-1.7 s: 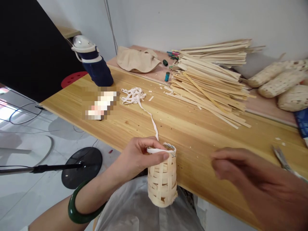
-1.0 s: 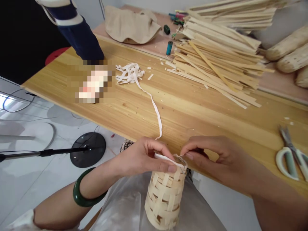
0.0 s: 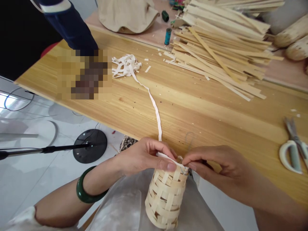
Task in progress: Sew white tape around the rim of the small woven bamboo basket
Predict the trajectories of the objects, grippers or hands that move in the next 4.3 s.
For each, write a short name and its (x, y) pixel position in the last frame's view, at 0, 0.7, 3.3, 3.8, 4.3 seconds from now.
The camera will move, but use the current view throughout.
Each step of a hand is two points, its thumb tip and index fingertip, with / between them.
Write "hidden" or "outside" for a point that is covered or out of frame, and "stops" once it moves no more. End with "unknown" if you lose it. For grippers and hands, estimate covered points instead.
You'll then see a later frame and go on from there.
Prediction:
small woven bamboo basket: (166, 194) (166, 202) (162, 138) (172, 154) (163, 168)
long white fabric tape: (157, 112) (156, 115) (137, 84) (152, 101) (151, 99)
left hand: (180, 171)/(176, 167) (174, 178)/(176, 176) (170, 128)/(169, 131) (180, 171)/(191, 178) (164, 168)/(168, 172)
right hand: (186, 161)/(183, 173) (179, 170)/(180, 177) unknown

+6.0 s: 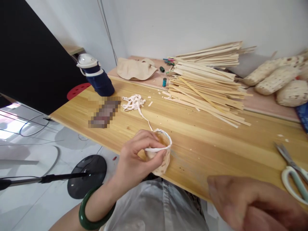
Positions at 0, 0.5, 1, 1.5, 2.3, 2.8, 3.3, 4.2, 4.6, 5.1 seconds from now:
small woven bamboo basket: (160, 156) (144, 142) (167, 178) (176, 203) (174, 215) (176, 218) stops
long white fabric tape: (147, 121) (136, 114) (147, 130) (148, 137) (150, 138) (151, 138) stops
sewing needle with thin thread: hidden hidden (195, 156) (188, 180) (186, 196) (189, 198) (188, 199) hidden hidden hidden
left hand: (165, 150)/(166, 152) (150, 132)/(150, 134) (175, 157)/(172, 159) (173, 183)/(181, 172) (172, 186)/(181, 189) (175, 192)/(182, 200) (186, 193)/(182, 202) (179, 201)/(182, 198) (179, 191)/(177, 196) (179, 192)/(185, 201)

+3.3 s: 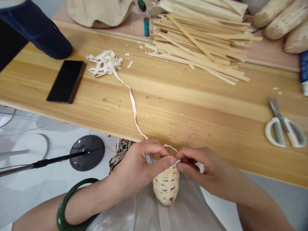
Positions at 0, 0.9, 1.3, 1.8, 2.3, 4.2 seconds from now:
small woven bamboo basket: (167, 181) (166, 181) (166, 180) (167, 180) (167, 183) (152, 130)
long white fabric tape: (134, 107) (134, 108) (134, 108) (134, 108) (135, 109) (115, 78)
left hand: (176, 159)/(173, 166) (169, 167)/(172, 164) (169, 158)/(167, 163) (168, 159)/(175, 166) (177, 165)/(176, 165) (151, 108)/(147, 112)

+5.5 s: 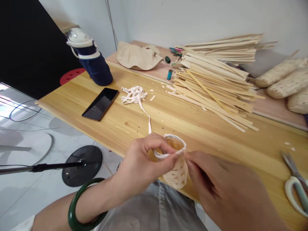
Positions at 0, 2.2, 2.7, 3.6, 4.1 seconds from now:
small woven bamboo basket: (174, 165) (176, 224) (176, 223) outside outside
long white fabric tape: (149, 120) (152, 132) (153, 133) (153, 136) (154, 136)
sewing needle with thin thread: (185, 155) hidden (183, 183) (187, 197) hidden
left hand: (180, 155)/(176, 161) (180, 192)/(176, 186) (180, 194)/(179, 187) (182, 203)/(186, 200) (182, 198)/(183, 194)
right hand: (195, 162)/(190, 174) (220, 132)/(224, 133) (187, 178)/(184, 186) (190, 196)/(190, 203) (188, 188)/(185, 189)

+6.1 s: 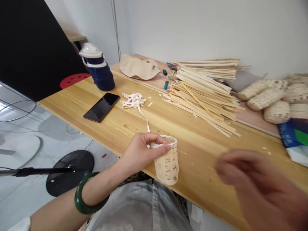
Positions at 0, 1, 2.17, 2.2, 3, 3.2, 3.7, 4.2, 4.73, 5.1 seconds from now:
small woven bamboo basket: (167, 163) (167, 169) (166, 170) (166, 170) (165, 173) (164, 172) (165, 171) (164, 172) (163, 170) (165, 174)
sewing needle with thin thread: hidden hidden hidden hidden hidden (182, 153) (176, 152) (174, 153) (173, 153) (171, 154)
left hand: (172, 146)/(168, 149) (167, 147)/(171, 151) (173, 149)/(167, 152) (173, 149)/(167, 152) (171, 159)/(173, 158) (170, 157)/(170, 156) (171, 156)/(171, 155) (171, 155)/(169, 156) (171, 155)/(169, 156) (170, 147)/(165, 159)
right hand: (202, 159)/(199, 151) (174, 155)/(171, 154) (173, 155)/(169, 155) (173, 155)/(169, 156) (174, 161)/(172, 158) (189, 156)/(182, 153) (183, 161)/(176, 158) (183, 162)/(176, 157) (181, 161)/(175, 159) (181, 167)/(172, 160)

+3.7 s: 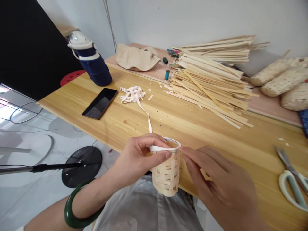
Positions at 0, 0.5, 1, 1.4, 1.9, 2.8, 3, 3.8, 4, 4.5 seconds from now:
small woven bamboo basket: (166, 170) (166, 172) (164, 170) (167, 174) (167, 167) (171, 156) (170, 154) (168, 155) stops
sewing needle with thin thread: (179, 150) (177, 151) (176, 150) (173, 151) (173, 152) (181, 143) (180, 145) (174, 141) stops
left hand: (173, 154)/(173, 153) (173, 153)/(171, 153) (173, 153)/(170, 153) (172, 144)/(167, 156) (167, 147)/(165, 151) (171, 141)/(171, 146) (171, 146)/(172, 148) (171, 140)/(168, 148) (171, 139)/(167, 149) (169, 140)/(168, 146)
right hand: (187, 159)/(179, 155) (187, 160)/(179, 154) (185, 159)/(178, 156) (185, 165)/(175, 157) (184, 159)/(177, 153) (189, 154)/(183, 151) (186, 150)/(181, 147) (181, 147)/(177, 142) (180, 149)/(175, 142) (179, 153)/(174, 142)

